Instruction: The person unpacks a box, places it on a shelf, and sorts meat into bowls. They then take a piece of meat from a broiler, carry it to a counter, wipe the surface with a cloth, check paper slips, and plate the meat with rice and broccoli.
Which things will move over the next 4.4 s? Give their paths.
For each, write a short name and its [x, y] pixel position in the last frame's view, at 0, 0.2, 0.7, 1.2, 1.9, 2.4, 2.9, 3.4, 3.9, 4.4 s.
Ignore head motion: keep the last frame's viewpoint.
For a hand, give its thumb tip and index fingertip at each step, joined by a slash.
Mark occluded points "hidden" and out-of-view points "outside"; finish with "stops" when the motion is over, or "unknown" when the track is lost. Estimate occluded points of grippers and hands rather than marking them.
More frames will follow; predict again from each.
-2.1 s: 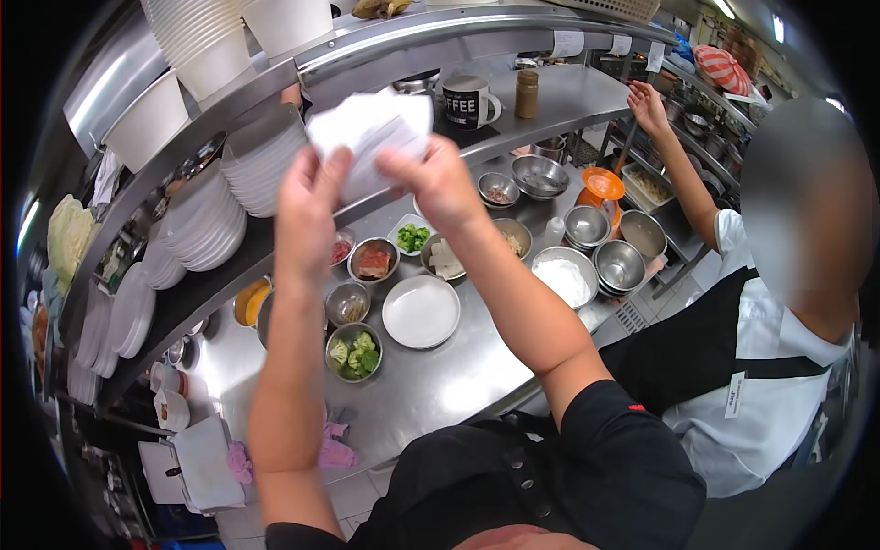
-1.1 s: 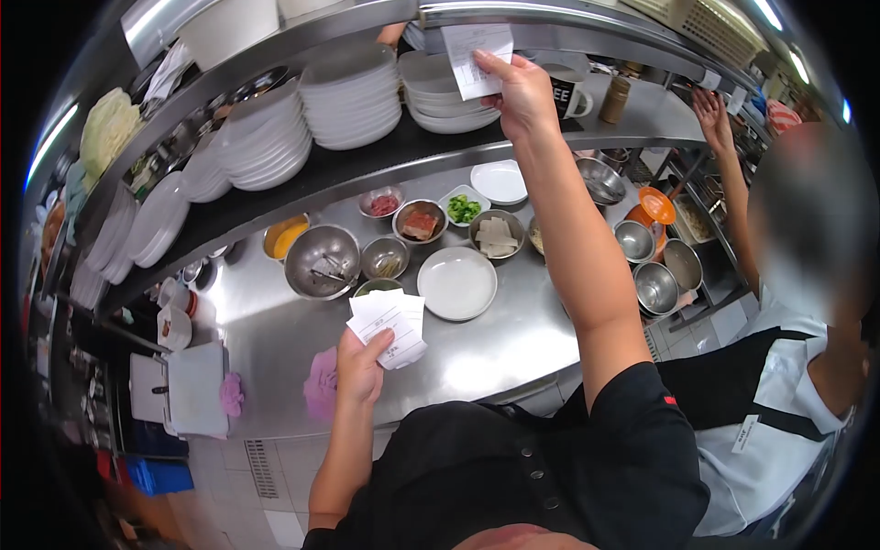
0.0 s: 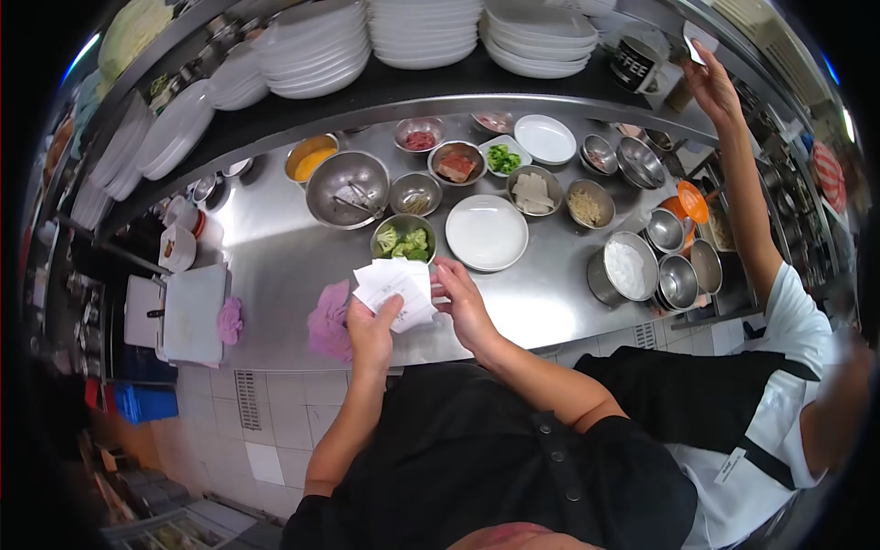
bunch of white paper slips: [396, 290] [392, 301] [308, 260] [250, 105] outside outside stops
printed order ticket: [698, 41] [698, 41] [698, 41] [698, 41] [698, 41] [698, 41] [698, 41] [698, 45] [646, 15] [646, 15]
printed order ticket: [750, 66] [750, 66] [750, 66] [750, 66] [750, 66] [750, 66] [750, 66] [750, 66] [750, 66] [723, 67]
left hand: [398, 293]/[388, 272] [388, 301]/[382, 282] [295, 268]/[289, 242] unknown
right hand: [438, 269]/[428, 264] [408, 293]/[401, 287] [371, 294]/[367, 279] [426, 310]/[425, 304] [458, 275]/[461, 263] [594, 14]/[602, 22] outside/[606, 16] [697, 42]/[686, 43] [672, 28]/[657, 39] [721, 68]/[717, 69]

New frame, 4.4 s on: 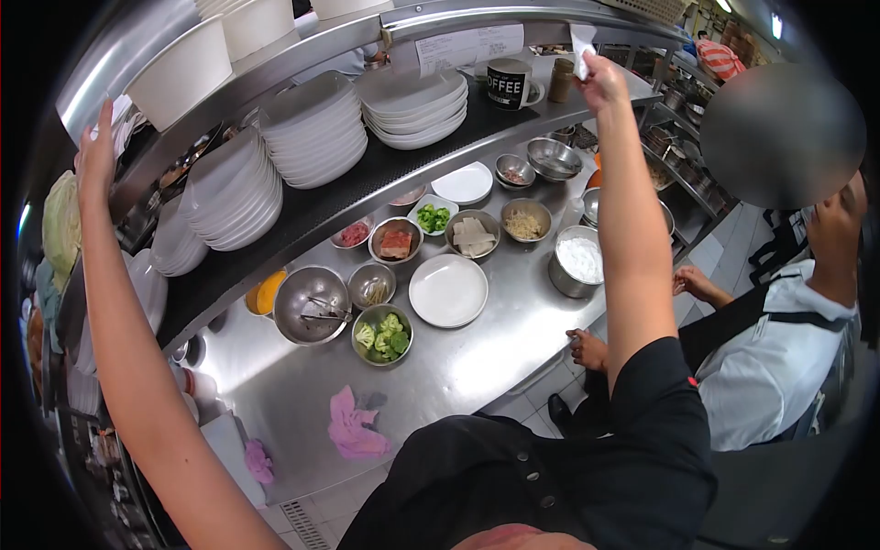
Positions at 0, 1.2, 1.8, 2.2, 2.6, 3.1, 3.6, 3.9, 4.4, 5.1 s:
printed order ticket: [498, 43] [498, 43] [500, 45] [507, 46] [489, 49] [476, 49] hidden hidden hidden hidden
printed order ticket: [583, 47] [543, 75] [540, 44] [540, 44] [540, 44] [540, 44] hidden hidden hidden hidden
small purple-pink cloth: [259, 461] [259, 461] [259, 461] [259, 461] [259, 461] [259, 461] [259, 461] [259, 461] [259, 461] [239, 460]
left hand: [109, 100]/[87, 124] [114, 97]/[95, 128] [95, 103]/[78, 128] [101, 103]/[80, 131] [102, 105]/[79, 132] [74, 182]/[59, 188] [361, 421]/[343, 415] [374, 486]/[360, 480] outside outside
right hand: [582, 46]/[579, 48] [579, 40]/[574, 57] [505, 46]/[496, 53] [514, 53]/[510, 57] [497, 48]/[491, 54] [446, 334]/[443, 330] [443, 409]/[439, 401] [372, 451]/[350, 428] [357, 455]/[342, 427] [229, 476]/[224, 462]

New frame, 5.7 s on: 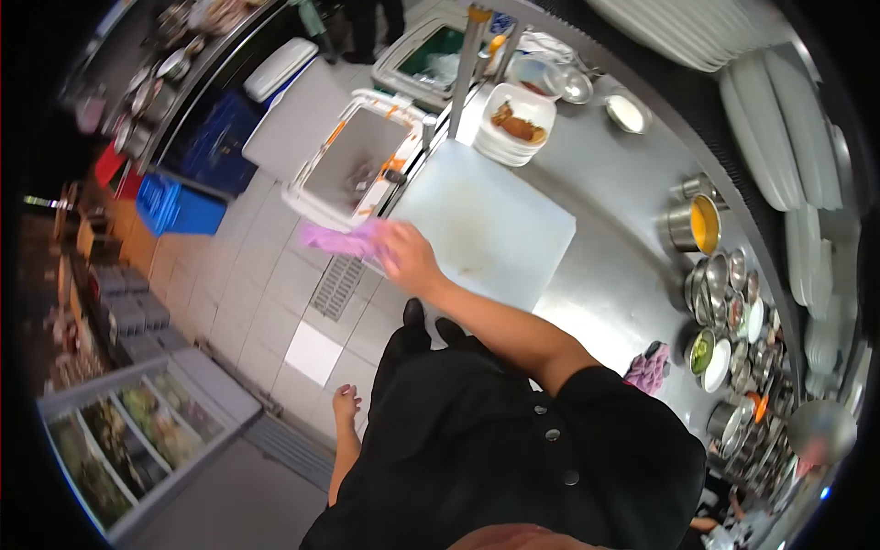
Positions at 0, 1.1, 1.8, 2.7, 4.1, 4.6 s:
small purple-pink cloth: [346, 241] [624, 217] [628, 319] stops
white square dish with a piece of roast meat: [517, 121] [517, 121] [517, 121] [562, 136] [569, 158] [569, 158]
empty white square bowl: hidden hidden hidden [526, 113] [520, 128] [579, 236]
left hand: [354, 382]/[351, 381] [322, 325]/[316, 321] [501, 113]/[488, 109] [539, 121]/[526, 118] [508, 92]/[506, 81] [574, 172]/[573, 158]
right hand: [387, 254]/[374, 241] [616, 224]/[629, 208] [626, 268]/[627, 265] [594, 148]/[593, 147] [551, 148]/[561, 142] [597, 263]/[598, 258]

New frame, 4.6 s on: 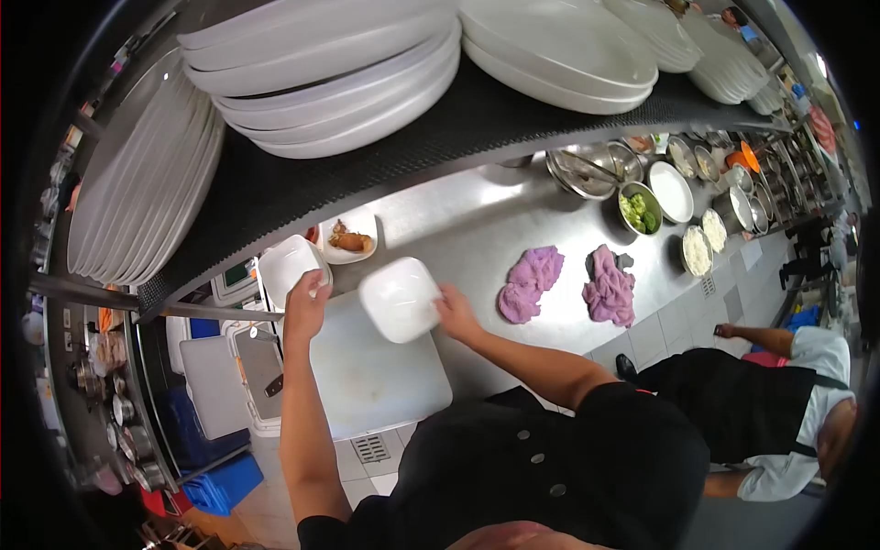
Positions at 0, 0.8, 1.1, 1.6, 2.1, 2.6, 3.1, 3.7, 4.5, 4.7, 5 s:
empty white square bowl: [400, 298] [471, 344] stops
empty white square bowl: [291, 268] [298, 267] [421, 266] [448, 278] [448, 281] stops
left hand: [326, 284]/[319, 272] [317, 282]/[308, 276] [442, 291]/[438, 278] [481, 322]/[473, 309] [492, 327]/[477, 318] [599, 368]/[591, 341] [598, 380]/[591, 342] [613, 341]/[606, 314] unknown
right hand: [437, 297]/[436, 290] [503, 345]/[506, 336] [505, 349]/[509, 337] [577, 409]/[582, 402] [615, 400]/[617, 398] [625, 419]/[623, 423] [625, 410]/[623, 412] [623, 408]/[624, 409] [581, 385]/[584, 382] [566, 394]/[567, 392] [561, 413]/[562, 410]

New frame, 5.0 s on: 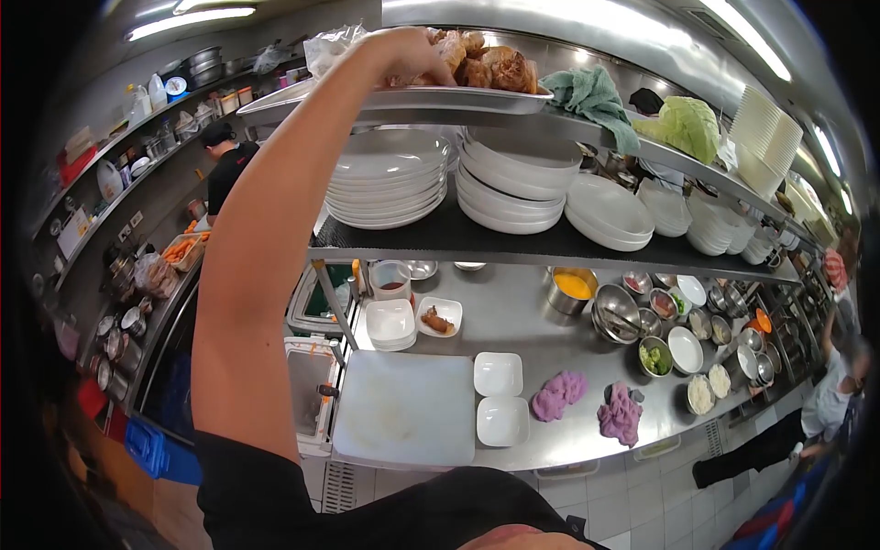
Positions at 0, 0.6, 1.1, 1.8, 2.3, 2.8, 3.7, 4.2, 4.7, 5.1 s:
roasted half chicken: [443, 58] [388, 20] [252, 222] [478, 363] [640, 398] [710, 370] [750, 365] [762, 359] [777, 347] [757, 364]
clean steel bowl: [765, 368] [765, 368] [765, 368] [765, 368] [765, 368] [765, 368] [767, 366] [774, 383] [759, 376] [743, 374]
left hand: [455, 81]/[440, 47] outside [178, 258]/[236, 215] [453, 382]/[463, 345] [637, 419]/[641, 387] [714, 382]/[713, 358] [762, 374]/[754, 357] [775, 361]/[764, 351] [784, 354]/[781, 342] [760, 377]/[760, 366]
right hand: [557, 509]/[558, 509] [554, 507]/[556, 507] [550, 482]/[551, 477] [577, 549]/outside outside [701, 472]/[698, 473] [778, 368]/[778, 368] [783, 385]/[784, 384] [772, 382]/[770, 381] [759, 374]/[757, 375]

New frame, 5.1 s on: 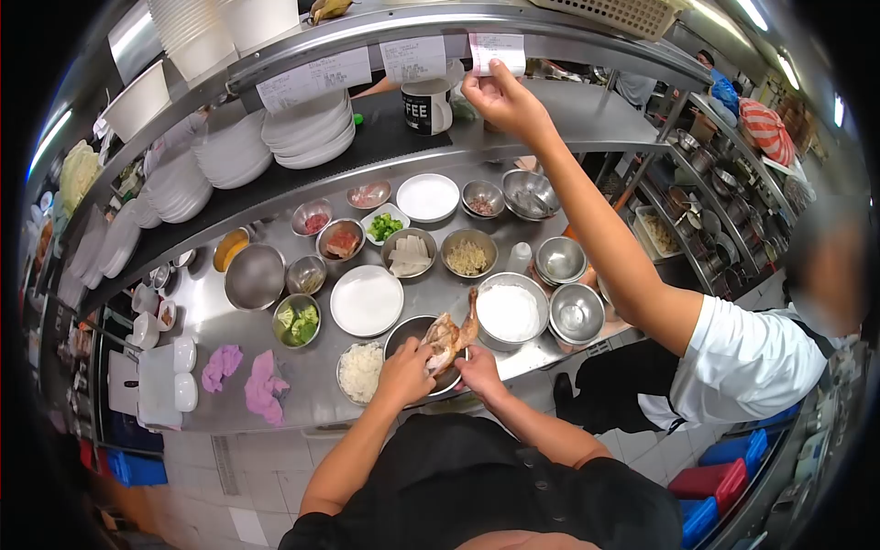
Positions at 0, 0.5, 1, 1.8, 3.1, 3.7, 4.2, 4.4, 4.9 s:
roasted half chicken: [447, 338] [434, 340] [431, 323] [364, 243] [346, 241] stops
clean steel bowl: [424, 352] [412, 360] [416, 328] [356, 244] [337, 241] stops
steel bowl with raw meat residue: [369, 194] [369, 194] [369, 194] hidden [364, 218] [310, 396] [286, 434] [273, 448] [268, 465]
left hand: [430, 373]/[430, 349] [422, 348]/[415, 329] [366, 302]/[362, 286] [309, 227]/[318, 229] [262, 331]/[263, 325] [293, 414]/[289, 409] [280, 462]/[275, 459] [269, 475]/[264, 473] [267, 492]/[264, 489]
right hand: [457, 357]/[456, 358] [449, 353]/[452, 354] [446, 324]/[446, 329] [365, 247]/[368, 242] [363, 214]/[363, 223] [382, 210]/[383, 209] [466, 60]/[475, 57] [435, 66]/[443, 66] [430, 75]/[437, 71]

